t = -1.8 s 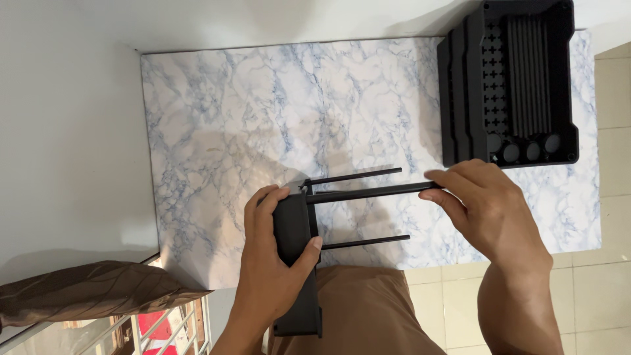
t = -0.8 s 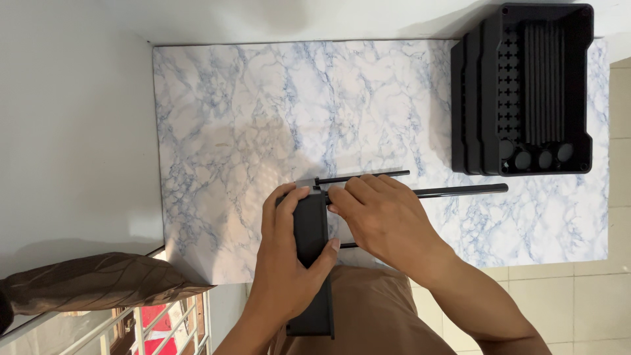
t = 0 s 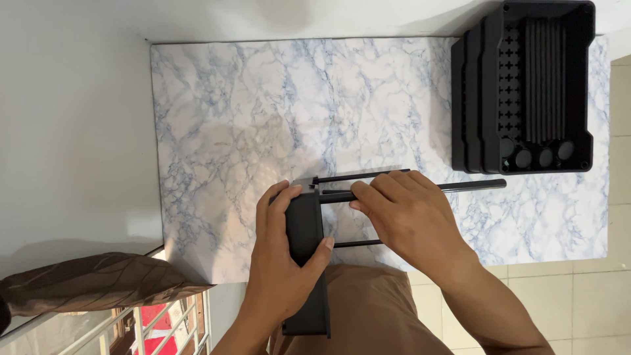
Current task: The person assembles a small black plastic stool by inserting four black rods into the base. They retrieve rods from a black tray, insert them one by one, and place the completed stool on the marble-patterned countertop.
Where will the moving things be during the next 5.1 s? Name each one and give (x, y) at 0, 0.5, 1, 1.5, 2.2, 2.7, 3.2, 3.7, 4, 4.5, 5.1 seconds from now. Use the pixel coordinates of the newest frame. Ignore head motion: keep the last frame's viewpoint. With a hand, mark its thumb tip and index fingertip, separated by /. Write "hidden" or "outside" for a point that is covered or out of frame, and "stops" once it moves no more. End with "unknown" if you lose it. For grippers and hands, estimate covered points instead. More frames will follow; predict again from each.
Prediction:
right hand: (353, 204)/(357, 190) (381, 204)/(383, 182) (390, 207)/(389, 182) (413, 200)/(412, 182) (424, 201)/(432, 176) (330, 210)/(327, 188) (327, 206)/(330, 197) (351, 208)/(355, 190) (353, 210)/(355, 191) (381, 198)/(387, 185) (417, 195)/(423, 178)

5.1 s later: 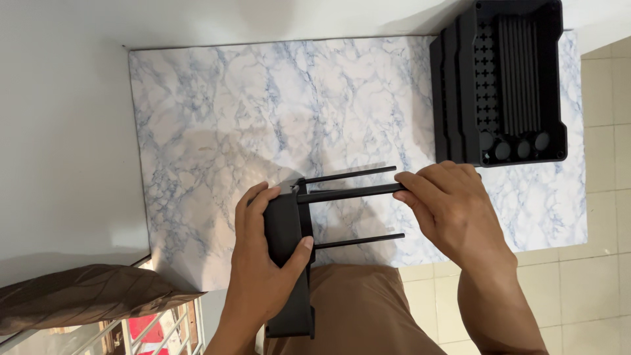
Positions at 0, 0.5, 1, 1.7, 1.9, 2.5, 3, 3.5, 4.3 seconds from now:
black plastic stool base: (288, 259) (288, 259) (290, 259) (289, 251) (288, 246) (275, 244) (270, 233) (267, 222) (267, 222)
black rod: (389, 188) (390, 187) (393, 189) (392, 176) (389, 172) (372, 166) (373, 161) (365, 161) (365, 161)
black rod: (324, 193) (324, 193) (324, 193) (324, 193) (324, 193) (358, 214) (378, 274) (403, 347) outside
left hand: (308, 242)/(276, 189) (306, 240)/(275, 187) (310, 242)/(278, 187) (310, 238)/(273, 182) (309, 236)/(276, 180) (280, 236)/(252, 191) (268, 278)/(228, 224) outside/(240, 334) outside
right hand: (395, 193)/(401, 177) (418, 188)/(422, 171) (360, 211)/(362, 185) (328, 218)/(314, 210) (345, 218)/(336, 212) (345, 201)/(348, 198) (371, 241)/(375, 234) (386, 289)/(393, 282) outside

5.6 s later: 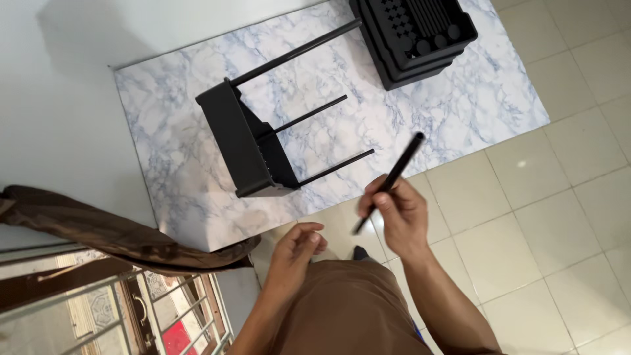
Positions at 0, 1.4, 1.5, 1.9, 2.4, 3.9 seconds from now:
black plastic stool base: (245, 141) (260, 152) (261, 153) (260, 153) (258, 153) (266, 156)
black rod: (296, 52) (319, 53) (321, 54) (322, 51) (322, 55) (327, 58)
black rod: (389, 181) (361, 137) (363, 139) (364, 140) (360, 133) (360, 115)
left hand: (316, 236)/(324, 232) (265, 144)/(242, 121) (265, 143)/(242, 120) (265, 140)/(243, 119) (264, 141)/(244, 120) (271, 144)/(249, 122)
right hand: (375, 194)/(368, 190) (369, 154)/(353, 144) (367, 158)/(352, 147) (361, 161)/(348, 155) (359, 158)/(342, 151) (372, 126)/(374, 114)

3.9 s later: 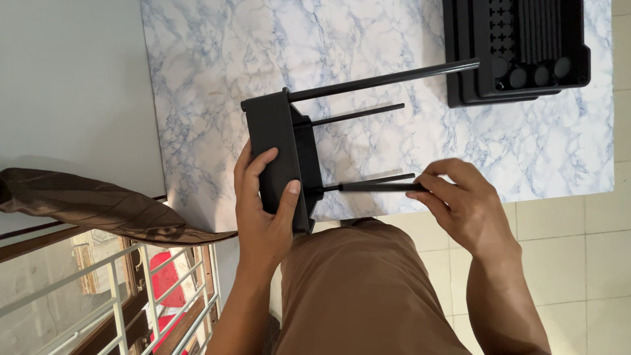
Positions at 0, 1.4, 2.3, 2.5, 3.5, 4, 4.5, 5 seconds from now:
black rod: (406, 187) (406, 218) (410, 214) (411, 216) (411, 214) (414, 210) (410, 214) (411, 215)
right hand: (412, 190)/(419, 180) (402, 224)/(396, 207) (400, 222)/(392, 205) (397, 226)/(394, 210) (397, 224)/(396, 211) (399, 219)/(400, 207) (394, 222)/(395, 210) (395, 224)/(396, 210)

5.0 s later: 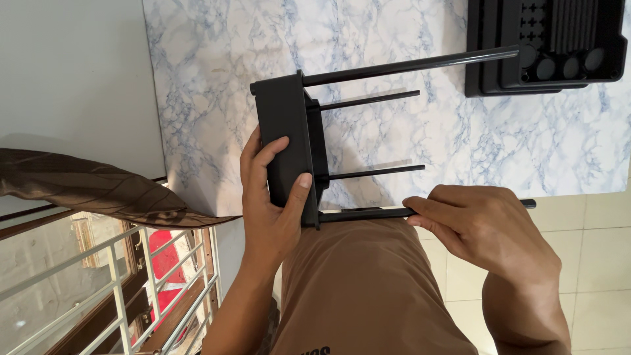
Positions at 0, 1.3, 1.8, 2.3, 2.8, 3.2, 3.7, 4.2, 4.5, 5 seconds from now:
black plastic stool base: (289, 150) (286, 147) (292, 149) (314, 142) (320, 137) (319, 147) (317, 146) (316, 138) (315, 133) (320, 128)
black rod: (410, 66) (409, 58) (405, 58) (438, 52) (445, 55) (446, 65) (442, 68) (444, 59) (446, 51) (452, 43)
black rod: (427, 210) (417, 206) (425, 202) (442, 198) (444, 202) (442, 208) (441, 212) (436, 206) (440, 202) (446, 197)
left hand: (306, 174)/(287, 140) (327, 183)/(288, 135) (325, 181)/(292, 136) (347, 178)/(316, 132) (352, 178)/(323, 129) (351, 178)/(322, 129) (347, 177)/(318, 128) (344, 174)/(319, 125) (345, 172)/(321, 122) (349, 167)/(334, 121)
right hand: (410, 219)/(411, 204) (385, 216)/(390, 201) (342, 225)/(339, 203) (357, 220)/(358, 202) (361, 216)/(363, 202) (356, 222)/(358, 202) (355, 226)/(356, 200) (361, 222)/(352, 200) (409, 213)/(413, 185) (419, 213)/(421, 186)

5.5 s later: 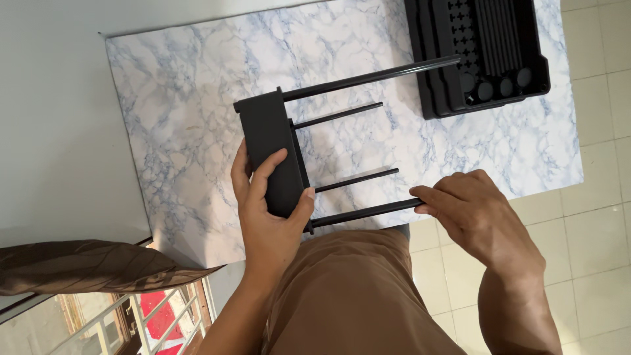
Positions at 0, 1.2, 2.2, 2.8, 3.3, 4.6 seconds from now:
right hand: (419, 210)/(416, 191) (331, 232)/(323, 207) (372, 212)/(371, 187) (408, 210)/(409, 190) (328, 230)/(322, 207) (362, 219)/(356, 200)

